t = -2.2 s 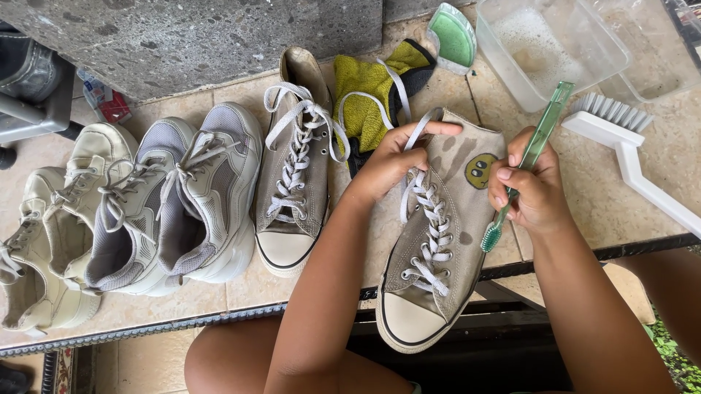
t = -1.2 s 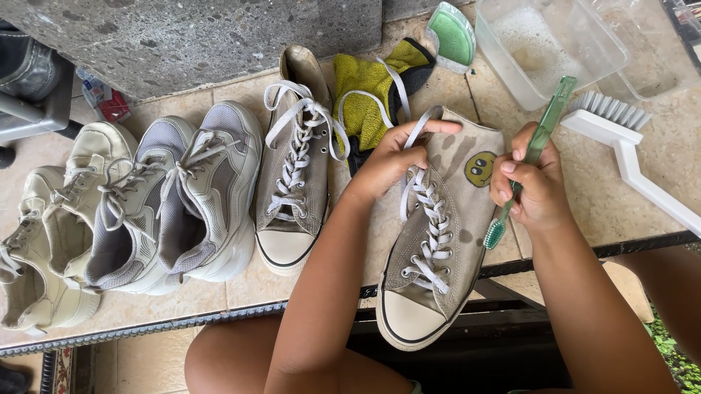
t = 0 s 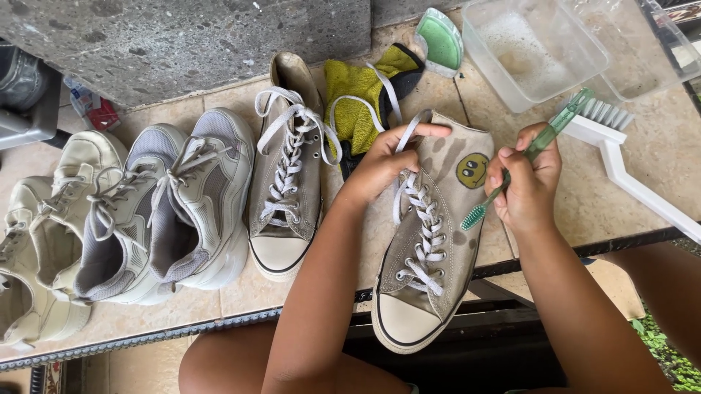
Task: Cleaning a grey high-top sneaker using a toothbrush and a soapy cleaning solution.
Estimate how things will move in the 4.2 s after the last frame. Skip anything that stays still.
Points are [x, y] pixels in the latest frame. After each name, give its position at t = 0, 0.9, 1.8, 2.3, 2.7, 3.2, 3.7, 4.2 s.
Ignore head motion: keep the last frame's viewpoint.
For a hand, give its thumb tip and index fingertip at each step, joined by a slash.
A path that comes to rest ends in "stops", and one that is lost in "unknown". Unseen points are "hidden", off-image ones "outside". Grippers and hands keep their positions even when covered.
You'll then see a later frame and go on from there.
green toothbrush: [526, 159] [532, 157] [536, 158] [589, 141] [606, 16] [587, 10] [563, 15] [639, 5]
right hand: [503, 148]/[522, 146] [505, 148]/[526, 148] [505, 153]/[525, 152] [586, 110]/[590, 127] [606, 7]/[588, 2] outside [570, 4]/outside outside

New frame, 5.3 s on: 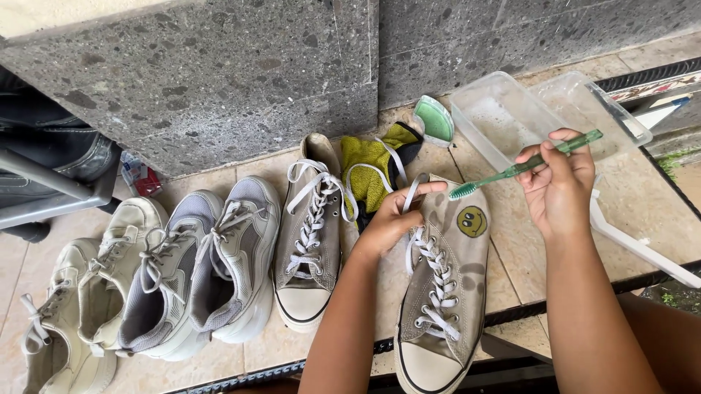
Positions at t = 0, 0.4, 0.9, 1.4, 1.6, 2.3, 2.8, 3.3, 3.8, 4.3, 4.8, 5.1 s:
green toothbrush: [526, 165] [542, 183] [511, 232] [512, 240] [514, 245] [503, 275] [496, 272] [494, 273] [492, 273] [491, 273] [492, 273] [508, 253]
left hand: [418, 223]/[446, 189] [422, 215]/[439, 190] [401, 197]/[400, 190] [400, 194]/[408, 175] stops
right hand: [543, 144]/[554, 139] [563, 166]/[571, 161] [535, 208]/[534, 204] [551, 202]/[534, 212] [547, 203]/[533, 216] [516, 224]/[512, 235] [498, 222]/[501, 230] [495, 222]/[498, 233] [493, 223]/[496, 235] [488, 225]/[497, 238] [490, 224]/[497, 235] [526, 207]/[525, 217]

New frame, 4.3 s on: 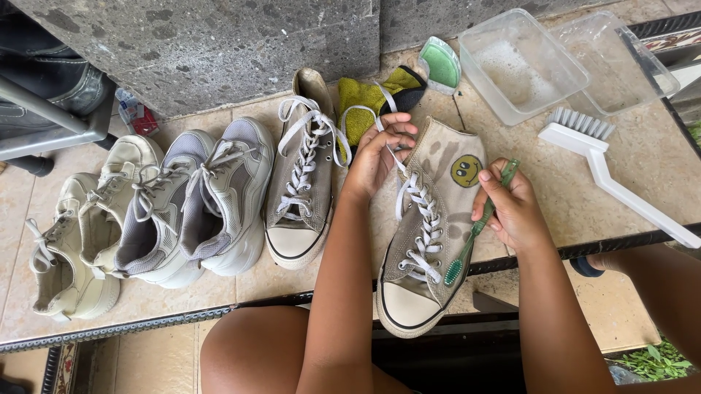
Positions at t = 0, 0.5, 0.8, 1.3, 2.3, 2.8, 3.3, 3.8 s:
green toothbrush: [482, 221] [483, 221] [503, 203] [497, 206] [493, 207] [502, 205] [518, 238] [506, 238]
right hand: [485, 173]/[492, 186] [487, 172]/[493, 184] [527, 156]/[525, 166] [518, 159]/[524, 167] [509, 162]/[519, 170] [524, 159]/[528, 170] [537, 204]/[549, 222] [515, 205]/[531, 226]

